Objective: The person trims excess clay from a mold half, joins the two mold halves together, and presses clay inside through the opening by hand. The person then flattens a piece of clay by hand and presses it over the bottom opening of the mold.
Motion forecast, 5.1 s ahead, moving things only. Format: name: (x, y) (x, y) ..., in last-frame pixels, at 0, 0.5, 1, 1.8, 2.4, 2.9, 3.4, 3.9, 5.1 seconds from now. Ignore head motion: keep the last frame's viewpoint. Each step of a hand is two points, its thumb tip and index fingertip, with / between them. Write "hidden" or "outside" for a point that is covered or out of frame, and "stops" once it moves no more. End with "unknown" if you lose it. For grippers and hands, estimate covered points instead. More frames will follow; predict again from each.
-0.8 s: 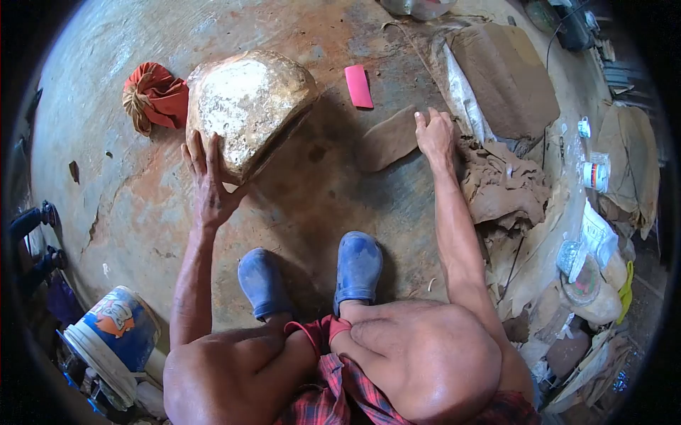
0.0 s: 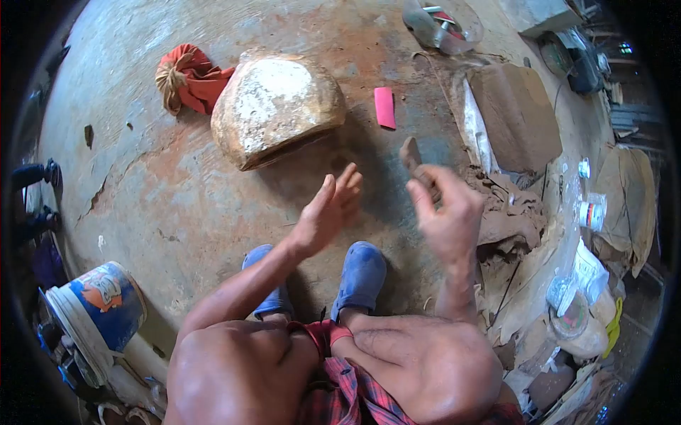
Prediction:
flat brown clay slab: (415, 165) (304, 227) (299, 162) (294, 148) stops
left hand: (334, 182)/(356, 165) (262, 188)/(327, 190) (279, 185)/(270, 172) (264, 167)/(245, 165) (260, 164)/(256, 131) (264, 166)/(254, 132) (269, 163)/(259, 126) (272, 160)/(263, 125) (288, 151)/(271, 120)
right hand: (414, 187)/(425, 175) (336, 204)/(336, 183) (329, 158)/(328, 143) (325, 143)/(336, 126) (339, 135)/(331, 100) (336, 137)/(321, 104) (330, 134)/(311, 102) (325, 134)/(309, 102) (306, 144)/(299, 110)

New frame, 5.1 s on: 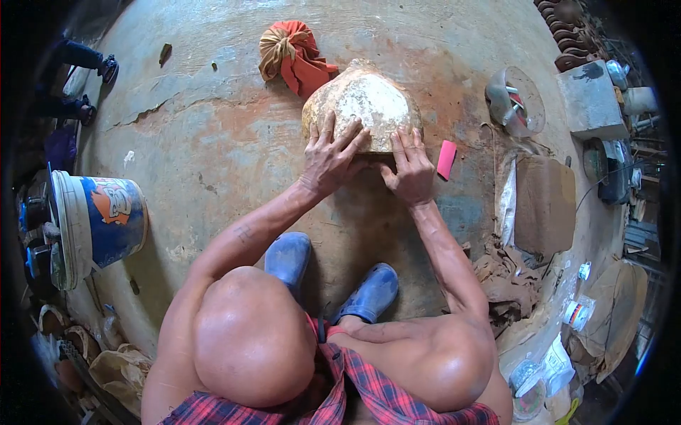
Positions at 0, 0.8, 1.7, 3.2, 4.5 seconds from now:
left hand: (368, 162)/(368, 130) (333, 169)/(340, 132) (342, 165)/(338, 126) (350, 160)/(356, 131) (329, 168)/(359, 130)
right hand: (381, 163)/(392, 133) (396, 171)/(417, 133) (394, 168)/(421, 131) (402, 151)/(401, 129) (379, 150)/(382, 128)

